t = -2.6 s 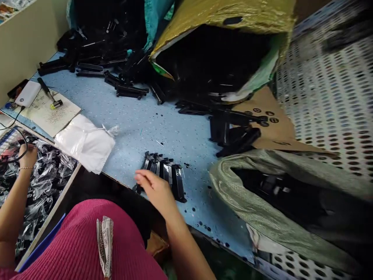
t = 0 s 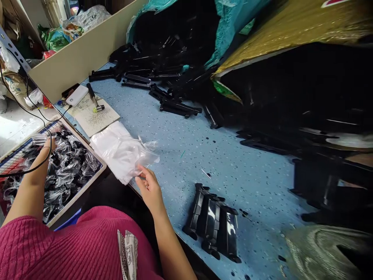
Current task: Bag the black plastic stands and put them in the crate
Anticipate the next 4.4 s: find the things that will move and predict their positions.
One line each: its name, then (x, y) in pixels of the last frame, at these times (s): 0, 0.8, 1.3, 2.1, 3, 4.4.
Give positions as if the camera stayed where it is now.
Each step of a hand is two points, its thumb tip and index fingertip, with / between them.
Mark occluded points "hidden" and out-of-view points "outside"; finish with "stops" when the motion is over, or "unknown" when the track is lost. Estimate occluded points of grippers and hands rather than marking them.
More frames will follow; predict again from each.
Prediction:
pair of black plastic stands: (201, 216) (201, 216) (200, 207) (164, 204) hidden hidden
pair of black plastic stands: (227, 232) (227, 232) (227, 232) (227, 232) (227, 232) (162, 170)
clear plastic bag: (137, 159) (140, 167) (142, 164) (148, 176) hidden hidden
left hand: (66, 139)/(63, 138) (145, 167)/(140, 169) (140, 165)/(146, 170) (144, 197)/(176, 197) (95, 176)/(92, 176) (126, 163)/(123, 165)
right hand: (137, 177)/(136, 166) (144, 172)/(153, 161) (201, 220)/(209, 218) (153, 191)/(147, 188) (197, 220)/(194, 212) (155, 178)/(146, 172)

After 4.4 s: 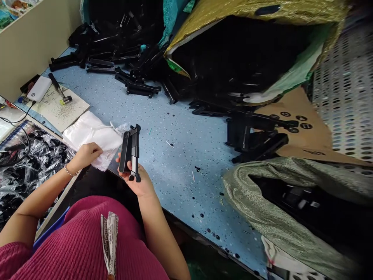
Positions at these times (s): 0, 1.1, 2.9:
pair of black plastic stands: (130, 152) (121, 146) hidden
left hand: (103, 153)/(101, 155) (94, 148)/(98, 149) (76, 171)/(74, 171)
right hand: (126, 160)/(120, 156) (116, 154)/(111, 152) (137, 170)/(134, 167)

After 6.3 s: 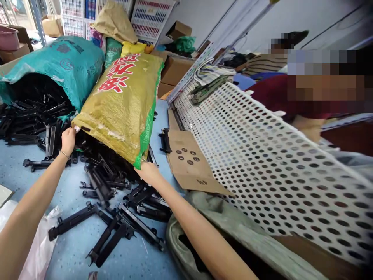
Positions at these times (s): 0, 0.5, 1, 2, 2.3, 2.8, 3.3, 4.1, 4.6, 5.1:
yellow woven sack: (121, 105) (124, 112) stops
pair of black plastic stands: hidden hidden hidden hidden hidden hidden hidden (101, 208) outside (48, 274)
pair of black plastic stands: hidden hidden hidden hidden hidden (67, 213) outside outside stops
pair of black plastic stands: hidden hidden (111, 235) outside outside outside hidden hidden hidden hidden
right hand: (137, 166)/(138, 168) (142, 204)/(141, 194) (130, 214)/(129, 202) outside/(96, 271) outside (68, 223)/(76, 213) (73, 278)/outside (106, 213)/(108, 201) outside/(89, 261) (73, 279)/outside

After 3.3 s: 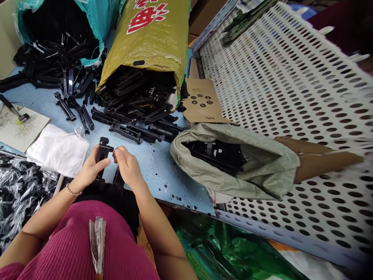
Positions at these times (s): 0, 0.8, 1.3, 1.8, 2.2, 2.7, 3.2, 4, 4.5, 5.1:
pair of black plastic stands: hidden hidden hidden hidden hidden hidden hidden (122, 148) (103, 155) (94, 158)
pair of black plastic stands: hidden hidden hidden hidden (140, 131) (118, 154) (101, 149) (106, 160) stops
pair of black plastic stands: hidden (124, 130) (114, 165) (94, 151) (119, 156) stops
pair of black plastic stands: (103, 159) (117, 171) (117, 171) (117, 171) (117, 171) hidden hidden hidden hidden (126, 173)
left hand: (110, 157)/(107, 150) (110, 156)/(111, 148) (119, 155)/(116, 159) (100, 142)/(94, 138) (105, 154)/(105, 145) (121, 163)/(110, 140) (101, 146)/(98, 138) (129, 165)/(112, 133) (109, 156)/(104, 136) (95, 153)/(96, 147)
right hand: (113, 148)/(113, 159) (128, 135)/(129, 127) (123, 146)/(121, 147) (110, 158)/(111, 163) (143, 134)/(144, 136) (129, 148)/(125, 149) (105, 165)/(109, 170) (133, 148)/(131, 143) (112, 162)/(116, 170) (126, 166)/(126, 159)

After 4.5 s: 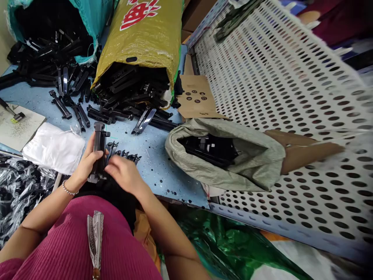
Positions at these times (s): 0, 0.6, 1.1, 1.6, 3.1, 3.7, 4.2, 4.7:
pair of black plastic stands: (99, 152) (91, 155) (104, 154) (80, 155) (84, 179) (84, 161) (25, 201) hidden
clear plastic bag: hidden hidden (61, 151) (57, 152) (68, 149) (82, 151) (27, 195) hidden
left hand: (104, 152)/(100, 133) (90, 150)/(92, 144) (57, 152)/(46, 144) (50, 149)/(50, 150) (63, 160)/(69, 148) (79, 182)/(88, 165) (26, 205)/(33, 198) unknown
right hand: (106, 158)/(111, 166) (122, 162)/(122, 155) (103, 171)/(103, 162) (81, 169)/(80, 163) (93, 176)/(80, 186) (79, 175)/(79, 169) (85, 175)/(83, 173) (80, 182)/(80, 180)

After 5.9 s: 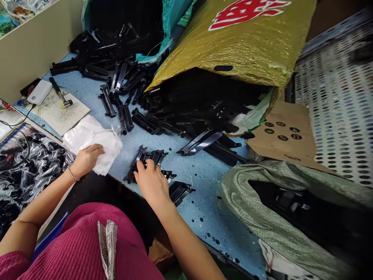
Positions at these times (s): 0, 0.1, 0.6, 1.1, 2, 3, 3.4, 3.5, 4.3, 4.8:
pair of black plastic stands: (136, 163) (136, 163) (128, 165) (126, 172) (124, 170) hidden hidden hidden hidden hidden
pair of black plastic stands: (155, 158) (155, 158) (155, 158) (155, 158) (155, 158) (151, 172) (151, 167) (147, 167) (121, 148) (132, 151)
left hand: (96, 153)/(104, 154) (99, 152)/(105, 151) (101, 155)/(108, 149) (100, 156)/(108, 146) (101, 168)/(115, 156) unknown
right hand: (138, 171)/(137, 163) (138, 173)/(133, 164) (132, 171)/(130, 163) (122, 180)/(119, 176) (121, 174)/(117, 171) (157, 164)/(143, 155) (163, 159)/(151, 154) (160, 160)/(149, 155) (117, 161)/(114, 158) (123, 163)/(119, 161)

